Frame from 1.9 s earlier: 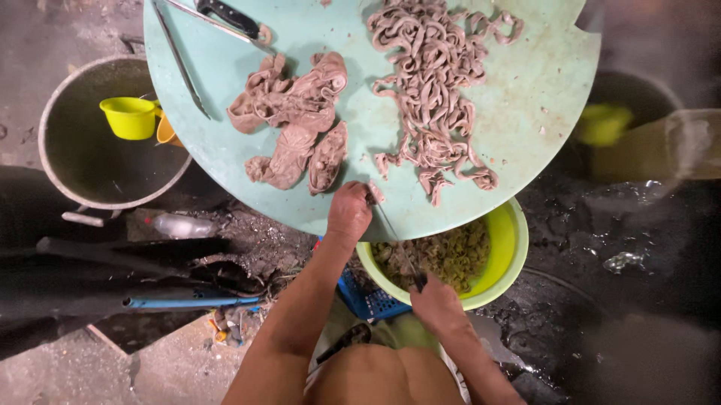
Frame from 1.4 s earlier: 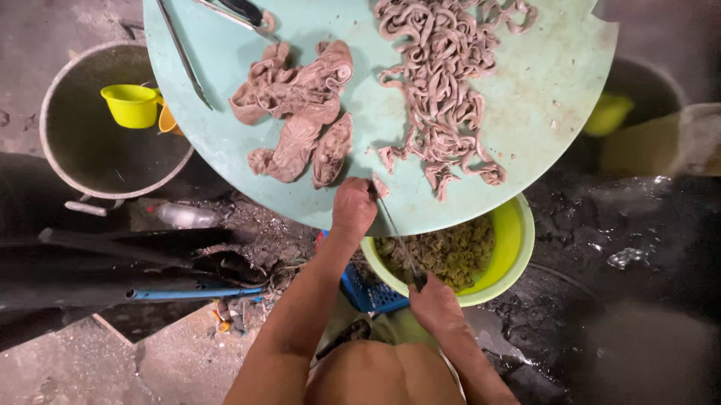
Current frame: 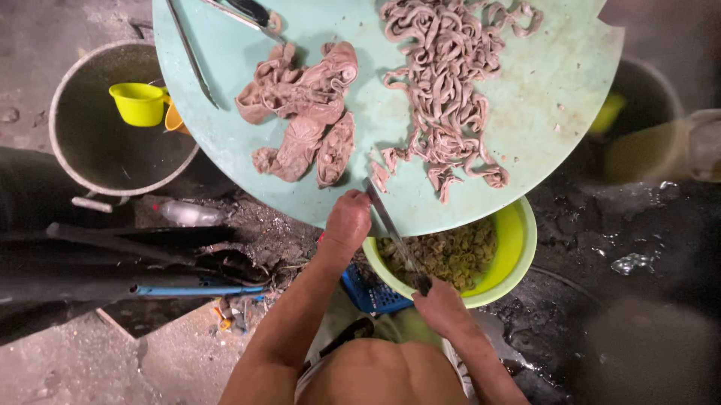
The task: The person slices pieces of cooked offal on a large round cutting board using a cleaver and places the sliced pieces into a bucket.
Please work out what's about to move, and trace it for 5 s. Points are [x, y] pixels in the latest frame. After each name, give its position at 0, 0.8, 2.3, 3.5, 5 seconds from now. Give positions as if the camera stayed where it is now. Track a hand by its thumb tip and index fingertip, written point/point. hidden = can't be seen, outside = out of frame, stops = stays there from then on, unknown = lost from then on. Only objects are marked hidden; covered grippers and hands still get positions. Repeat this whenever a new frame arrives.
long black-handled cleaver: [397, 239] [455, 228] [468, 173] [447, 215] [449, 202]
small strip of offal: [359, 196] [388, 110] [364, 53] stops
large folded piece of offal: [338, 65] [338, 65] [413, 160] [399, 159] [421, 158]
left hand: [363, 207]/[369, 203] [403, 121]/[406, 112] [412, 142]/[406, 126] [393, 177]/[383, 164] [409, 147]/[405, 133]
right hand: [415, 294]/[423, 283] [467, 281]/[477, 275] [459, 229]/[468, 230] [436, 279]/[442, 279] [434, 262]/[440, 271]

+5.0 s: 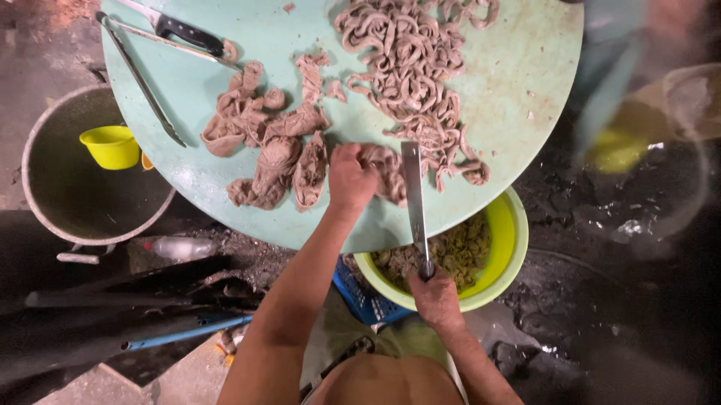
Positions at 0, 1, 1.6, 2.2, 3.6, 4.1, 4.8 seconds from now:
long black-handled cleaver: [418, 211] [422, 216] [396, 218] [383, 180] [367, 214] [413, 231] [423, 231]
large folded piece of offal: [383, 172] [378, 185] [381, 183] [373, 193] [365, 187] [377, 173] [364, 189]
rounded chunk of offal: hidden hidden hidden hidden [322, 183] [305, 69] [322, 64]
left hand: [368, 164]/[362, 150] [372, 201]/[357, 174] [371, 199]/[365, 179] [357, 181]/[339, 164] [333, 184]/[333, 187] [347, 143]/[329, 129] [366, 210]/[375, 193]
right hand: [411, 274]/[419, 282] [412, 279]/[422, 287] [408, 280]/[415, 280] [394, 238]/[399, 241] [388, 270]/[394, 267] [427, 295]/[438, 298] [433, 303]/[433, 301]

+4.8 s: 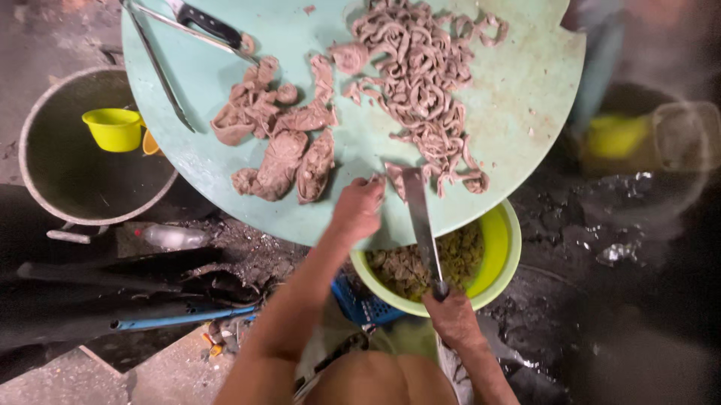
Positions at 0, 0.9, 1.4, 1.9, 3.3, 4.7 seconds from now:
long black-handled cleaver: [426, 234] [400, 233] [387, 201] [391, 233] [394, 241] [431, 236]
large folded piece of offal: [373, 187] [372, 194] [371, 201] [371, 194] [376, 189] [346, 191]
left hand: [373, 207]/[383, 192] [371, 215]/[377, 198] [367, 208]/[370, 198] [368, 214]/[372, 206] [355, 200]/[360, 185] [339, 217]/[347, 196]
right hand: [431, 305]/[431, 303] [425, 280]/[436, 268] [405, 254]/[412, 253] [410, 272]/[418, 256] [415, 300]/[419, 295] [435, 295]/[444, 302]

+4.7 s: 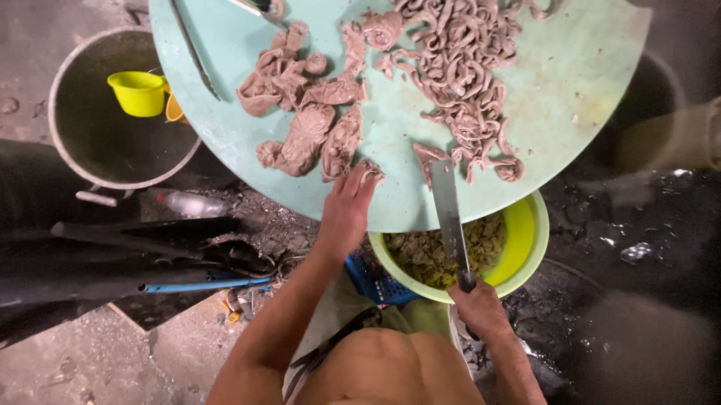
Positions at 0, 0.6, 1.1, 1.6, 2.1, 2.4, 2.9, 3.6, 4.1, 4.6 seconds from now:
long black-handled cleaver: [453, 225] [416, 222] [409, 219] [403, 221] [398, 211] [392, 208] [399, 216] [385, 203] [452, 214] [428, 219]
large folded piece of offal: [370, 173] [373, 185] [376, 187] [378, 185] [381, 188] [384, 182] [383, 190] [388, 187] [399, 134] [411, 133]
left hand: [361, 200]/[371, 178] [370, 180]/[370, 192] [370, 202]/[380, 180] [376, 196]/[380, 184] [372, 192]/[380, 191] [372, 192]/[377, 186] [369, 195]/[373, 192] [362, 181]/[367, 177] [397, 208]/[401, 197] [358, 259]/[364, 247]
right hand: [452, 286]/[460, 293] [424, 286]/[432, 289] [415, 281]/[425, 280] [417, 271]/[425, 272] [412, 272]/[420, 267] [407, 263]/[415, 260] [413, 278]/[421, 277] [401, 259]/[404, 253] [453, 279]/[463, 289] [438, 279]/[449, 283]

